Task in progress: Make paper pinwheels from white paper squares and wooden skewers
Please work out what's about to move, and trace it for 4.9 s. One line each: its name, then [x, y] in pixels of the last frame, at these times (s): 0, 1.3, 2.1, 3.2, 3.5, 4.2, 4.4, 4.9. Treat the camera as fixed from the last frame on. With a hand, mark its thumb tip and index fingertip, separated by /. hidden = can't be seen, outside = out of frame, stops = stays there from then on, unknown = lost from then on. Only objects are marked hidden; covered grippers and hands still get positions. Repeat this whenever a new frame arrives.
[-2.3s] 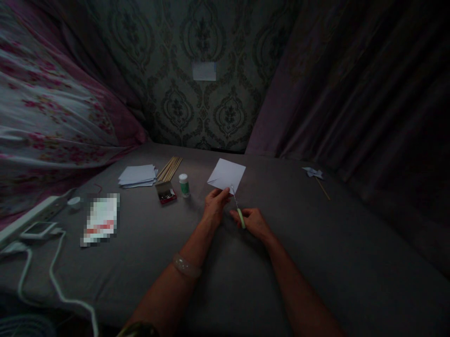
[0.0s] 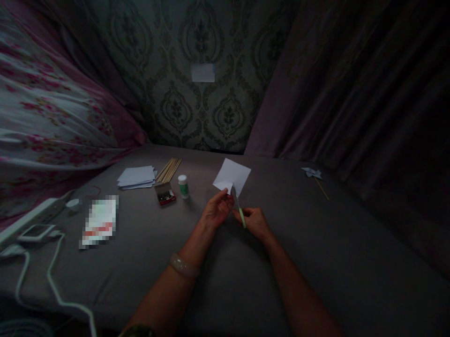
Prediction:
white paper square: [232, 177] [241, 187] [243, 193] [252, 195] [249, 192] [227, 177] [225, 176] [224, 176]
green-handled scissors: [239, 208] [272, 194] [268, 195] [238, 215] [235, 212] [246, 199] [248, 196] [246, 200]
left hand: [229, 190]/[226, 190] [236, 194]/[232, 194] [234, 192]/[231, 193] [244, 200]/[243, 197] [242, 198]/[240, 196] [228, 188]/[220, 190] stops
right hand: [233, 212]/[240, 223] [260, 193]/[259, 201] [254, 197]/[256, 201] [236, 218]/[238, 219] [236, 215]/[237, 214] [243, 204]/[243, 208] [244, 202]/[243, 208] [239, 209]/[241, 209]

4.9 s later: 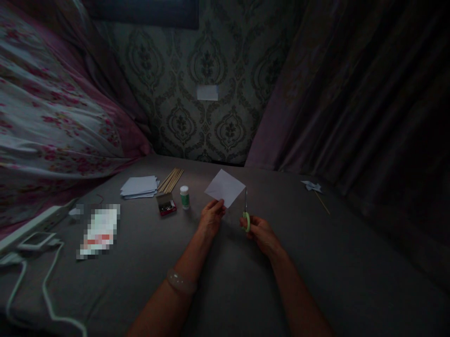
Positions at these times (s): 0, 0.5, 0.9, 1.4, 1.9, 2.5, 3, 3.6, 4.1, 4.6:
green-handled scissors: [247, 213] [241, 219] [236, 222] [236, 221] [235, 220] [236, 221] [236, 221] [238, 218] stops
left hand: [226, 200]/[219, 201] [224, 199]/[218, 199] [225, 199]/[220, 202] [227, 200]/[221, 204] [227, 201]/[222, 205] stops
right hand: [239, 222]/[242, 222] [234, 225]/[236, 229] [228, 230]/[234, 232] [230, 227]/[236, 234] [230, 227]/[237, 235] [229, 228]/[237, 234] [228, 228]/[237, 234] [230, 225]/[237, 231] stops

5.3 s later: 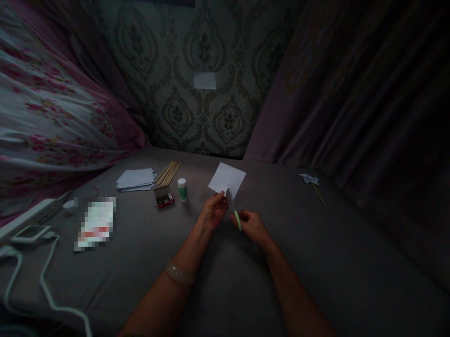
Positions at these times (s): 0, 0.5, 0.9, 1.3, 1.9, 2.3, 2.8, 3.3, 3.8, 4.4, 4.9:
white paper square: [227, 181] [227, 181] [225, 180] [227, 181] [222, 179] [226, 182] [231, 189] [236, 198] [238, 198] [243, 197] [243, 193]
green-handled scissors: [235, 210] [235, 211] [235, 210] [235, 210] [235, 213] [252, 203] [265, 197] [262, 197] [260, 198] [264, 200] [266, 198]
left hand: [226, 192]/[221, 195] [224, 192]/[221, 194] [229, 195]/[223, 193] [224, 193]/[222, 194] [226, 192]/[221, 194] [223, 192]/[217, 192] [224, 195]/[220, 194] [228, 196]/[224, 194] [230, 196]/[225, 193] [235, 199]/[232, 197] [241, 205]/[237, 205]
right hand: [228, 217]/[236, 222] [228, 218]/[235, 222] [229, 216]/[237, 223] [228, 217]/[236, 223] [228, 220]/[235, 226] [248, 207]/[245, 213] [256, 200]/[256, 206] [251, 203]/[251, 206] [249, 204]/[251, 206] [252, 204]/[255, 208] [253, 201]/[255, 205]

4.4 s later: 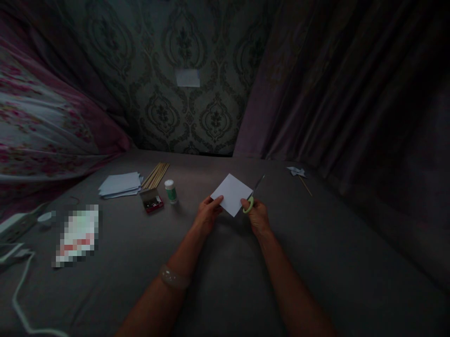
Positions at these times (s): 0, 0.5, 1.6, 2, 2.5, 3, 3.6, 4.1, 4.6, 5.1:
white paper square: [232, 195] [232, 190] [214, 179] [207, 176] [203, 176] [205, 178] stops
green-handled scissors: [252, 196] [254, 193] [236, 204] [229, 204] [221, 213] stops
left hand: [224, 197]/[222, 195] [231, 203]/[227, 203] [215, 193]/[211, 195] [209, 190]/[205, 192] [205, 191]/[202, 192] [207, 192]/[204, 193] stops
right hand: [241, 200]/[244, 204] [242, 198]/[244, 201] [230, 211]/[235, 212] [223, 213]/[228, 216] [216, 223]/[219, 225] stops

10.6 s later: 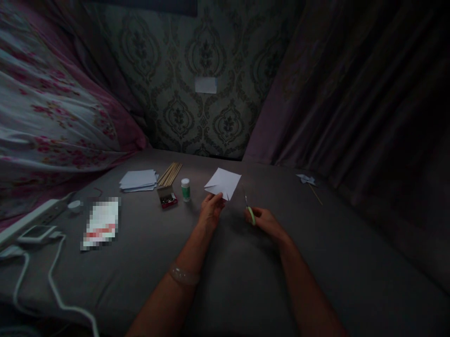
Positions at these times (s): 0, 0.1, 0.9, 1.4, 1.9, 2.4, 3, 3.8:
white paper square: [223, 183] [225, 184] [233, 185] [234, 185] [240, 190] [245, 193] [242, 195] [244, 204]
green-handled scissors: [249, 207] [260, 206] [306, 225] [305, 226] [311, 229] stops
left hand: [225, 193]/[217, 197] [225, 194]/[218, 198] [231, 197]/[226, 197] [232, 197]/[226, 199] [237, 201]/[232, 198] [240, 203]/[234, 202] stops
right hand: [243, 212]/[246, 218] [254, 213]/[260, 220] [303, 229]/[312, 233] [308, 235]/[312, 237] [259, 206]/[258, 206] [243, 207]/[243, 208] [257, 207]/[253, 204] [257, 206]/[256, 204]

